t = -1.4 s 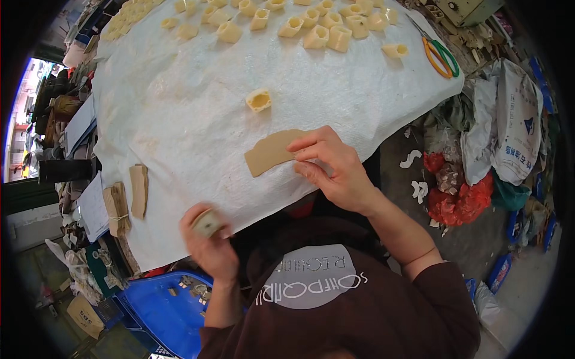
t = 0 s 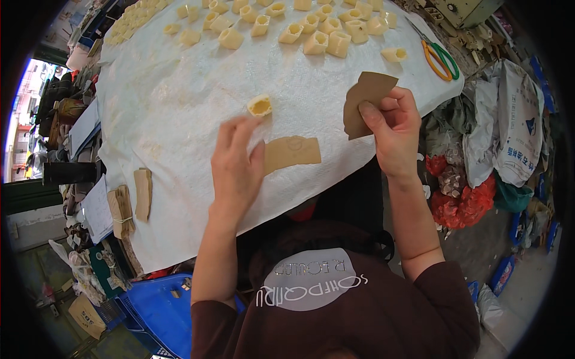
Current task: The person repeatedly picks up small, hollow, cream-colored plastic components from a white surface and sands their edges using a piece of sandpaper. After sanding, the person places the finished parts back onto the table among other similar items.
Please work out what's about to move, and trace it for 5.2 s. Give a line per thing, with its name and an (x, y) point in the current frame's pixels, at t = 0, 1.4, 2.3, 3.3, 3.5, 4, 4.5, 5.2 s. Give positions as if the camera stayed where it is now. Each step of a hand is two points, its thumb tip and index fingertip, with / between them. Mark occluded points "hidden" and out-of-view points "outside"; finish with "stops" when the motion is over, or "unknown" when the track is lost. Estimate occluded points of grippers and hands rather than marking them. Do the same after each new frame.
hollow cream plastic block: (261, 107) (273, 210) (279, 202) (276, 195) (281, 205) (288, 211) (290, 204) (282, 194)
curved tan strip: (367, 104) (304, 208) (306, 199) (326, 176) (331, 176) (328, 179) (320, 182) (305, 189)
left hand: (254, 144)/(258, 120) (264, 211)/(280, 189) (276, 202)/(277, 176) (288, 209)/(270, 173) (290, 222)/(277, 187) (298, 229)/(287, 187) (306, 224)/(282, 191) (297, 209)/(273, 181)
right hand: (362, 104)/(364, 93) (299, 214)/(302, 206) (300, 213)/(290, 192) (303, 209)/(295, 172) (312, 194)/(308, 186) (308, 192)/(300, 188) (304, 199)/(309, 186) (308, 193)/(314, 184)

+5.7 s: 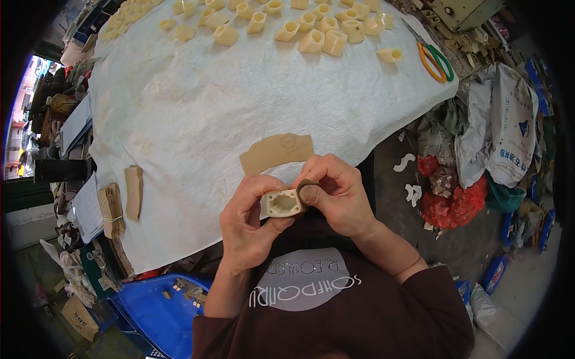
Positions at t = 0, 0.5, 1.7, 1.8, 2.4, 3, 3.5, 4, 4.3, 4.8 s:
hollow cream plastic block: (283, 204) (286, 190) (288, 195) (288, 195) (288, 189) (287, 192) (290, 195) (297, 192) (289, 185) (292, 184)
curved tan strip: (302, 192) (294, 199) (288, 197) (288, 196) (288, 190) (287, 193) (290, 195) (297, 193) (289, 186) (292, 185)
left hand: (298, 220)/(281, 184) (303, 206)/(276, 171) (293, 208)/(276, 185) (294, 207)/(276, 183) (296, 204)/(283, 176) (295, 204)/(280, 181) (301, 207)/(279, 186) (311, 203)/(281, 187) (309, 188)/(278, 179) (309, 189)/(282, 181)
right hand: (299, 191)/(304, 189) (300, 193)/(310, 184) (301, 192)/(307, 192) (302, 193)/(307, 192) (296, 206)/(311, 199) (300, 199)/(310, 192) (309, 184)/(299, 172) (313, 174)/(291, 153) (309, 179)/(291, 166) (306, 178)/(291, 167)

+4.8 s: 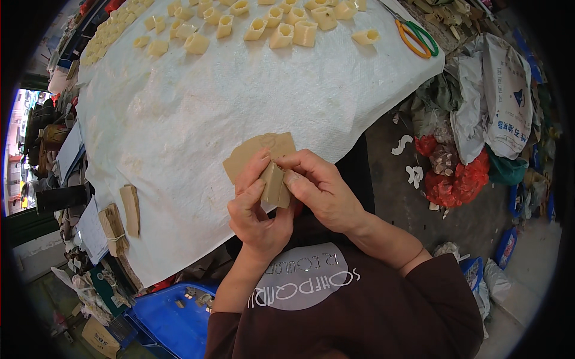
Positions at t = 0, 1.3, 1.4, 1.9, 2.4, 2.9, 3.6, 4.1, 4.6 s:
hollow cream plastic block: (275, 185) (272, 190) (271, 189) (272, 190) (283, 194) (274, 196) (274, 202) (267, 197) (268, 193)
curved tan strip: (275, 186) (271, 191) (271, 190) (273, 191) (283, 194) (274, 196) (274, 199) (267, 199) (268, 196)
left hand: (295, 187)/(262, 184) (284, 211)/(257, 174) (283, 210)/(256, 172) (259, 209)/(269, 154) (286, 220)/(281, 161) (270, 211)/(282, 178) (259, 189)/(273, 165) (230, 182)/(268, 155) (238, 179)/(269, 156)
right hand: (288, 178)/(273, 167) (293, 193)/(274, 171) (292, 190)/(276, 171) (299, 192)/(265, 161) (282, 200)/(267, 184) (288, 199)/(268, 185) (284, 195)/(263, 185) (279, 212)/(266, 185) (278, 208)/(263, 184)

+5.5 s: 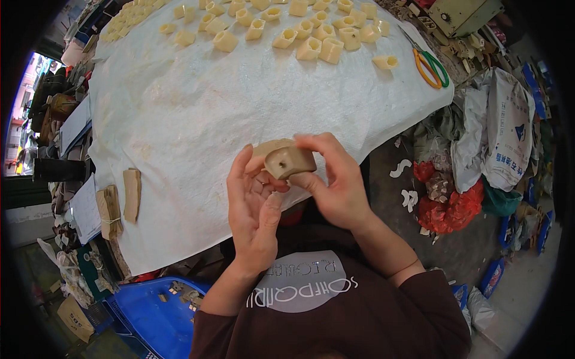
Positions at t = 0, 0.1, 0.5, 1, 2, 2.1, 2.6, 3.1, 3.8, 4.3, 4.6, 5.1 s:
hollow cream plastic block: (289, 162) (288, 167) (285, 178) (280, 186) (305, 219) (304, 220) (304, 206) (300, 194) (295, 195) (148, 254) hidden hidden
curved tan strip: (296, 162) (294, 166) (285, 178) (280, 185) (306, 222) (305, 223) (304, 207) (300, 194) (295, 196) (148, 254) hidden hidden
left hand: (271, 192)/(255, 145) (284, 187)/(265, 145) (286, 186)/(285, 154) (269, 186)/(280, 160) (294, 213)/(307, 184) (295, 211)/(307, 184) (293, 200)/(309, 181) (281, 182)/(303, 171) (273, 183)/(295, 170) (148, 255)/(141, 245) (170, 290)/(163, 292) (154, 289)/(139, 299)
right hand: (293, 181)/(291, 140) (292, 185)/(290, 145) (296, 182)/(293, 166) (295, 187)/(289, 173) (297, 194)/(301, 205) (295, 199)/(299, 206) (305, 188)/(284, 196) (312, 182)/(282, 179) (308, 183)/(276, 174) (357, 95)/(379, 62) (359, 55)/(374, 32) (344, 23)/(360, 12)

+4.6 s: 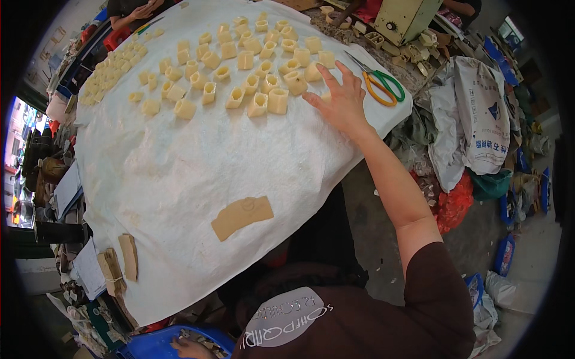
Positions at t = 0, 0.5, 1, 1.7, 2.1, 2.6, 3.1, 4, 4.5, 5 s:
left hand: (179, 337)/(173, 339) (163, 337)/(150, 347) (255, 146)/(253, 92) (285, 104)/(280, 68) (283, 100)/(272, 71) (276, 98)/(268, 77) (200, 138)/(189, 111) (210, 209)/(174, 168) (165, 192)/(142, 170) (168, 206)/(144, 182)
right hand: (308, 96)/(320, 68) (290, 66)/(306, 48) (285, 74)/(298, 51) (287, 73)/(292, 58) (285, 74)/(291, 61) (287, 75)/(288, 62) (301, 73)/(297, 57) (195, 179)/(187, 159) (189, 177)/(172, 160) (213, 164)/(179, 149)

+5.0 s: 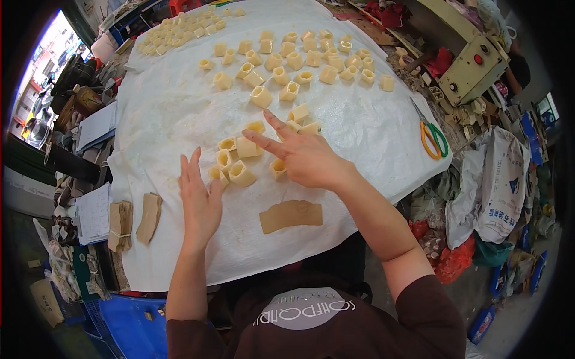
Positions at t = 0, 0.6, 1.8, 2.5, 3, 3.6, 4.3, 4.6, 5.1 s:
curved tan strip with circle mark: (291, 215) (291, 215) (291, 215) (291, 215) (291, 215) (291, 215) (278, 215) (278, 223) (302, 232)
hollow cream plastic block: (218, 175) (217, 178) (220, 176) (238, 199) (243, 204) (238, 204) (231, 209) (228, 222) (245, 236)
hollow cream plastic block: (279, 169) (279, 169) (279, 169) (279, 169) (279, 169) (326, 172) (308, 168) stops
hollow cream plastic block: (225, 160) (221, 162) (222, 159) (220, 177) stops
hollow cream plastic block: (228, 146) (224, 147) (226, 145) (225, 160) stops
hollow cream plastic block: (310, 130) hidden (323, 149) (315, 136) (302, 153) stops
left hand: (219, 182)/(201, 151) (282, 169)/(281, 139) (287, 166)/(276, 121) (241, 209)/(234, 189) (241, 212)/(240, 198) (239, 212)/(234, 200) (235, 220)/(225, 196) (230, 234)/(217, 207) (247, 248)/(243, 221)
right hand: (281, 158)/(252, 132) (295, 144)/(294, 111) (323, 124)/(312, 101) (324, 121)/(318, 111) (321, 145)/(322, 134) (334, 162)/(334, 153) (289, 228)/(283, 214) (291, 231)/(284, 221) (304, 230)/(302, 221)

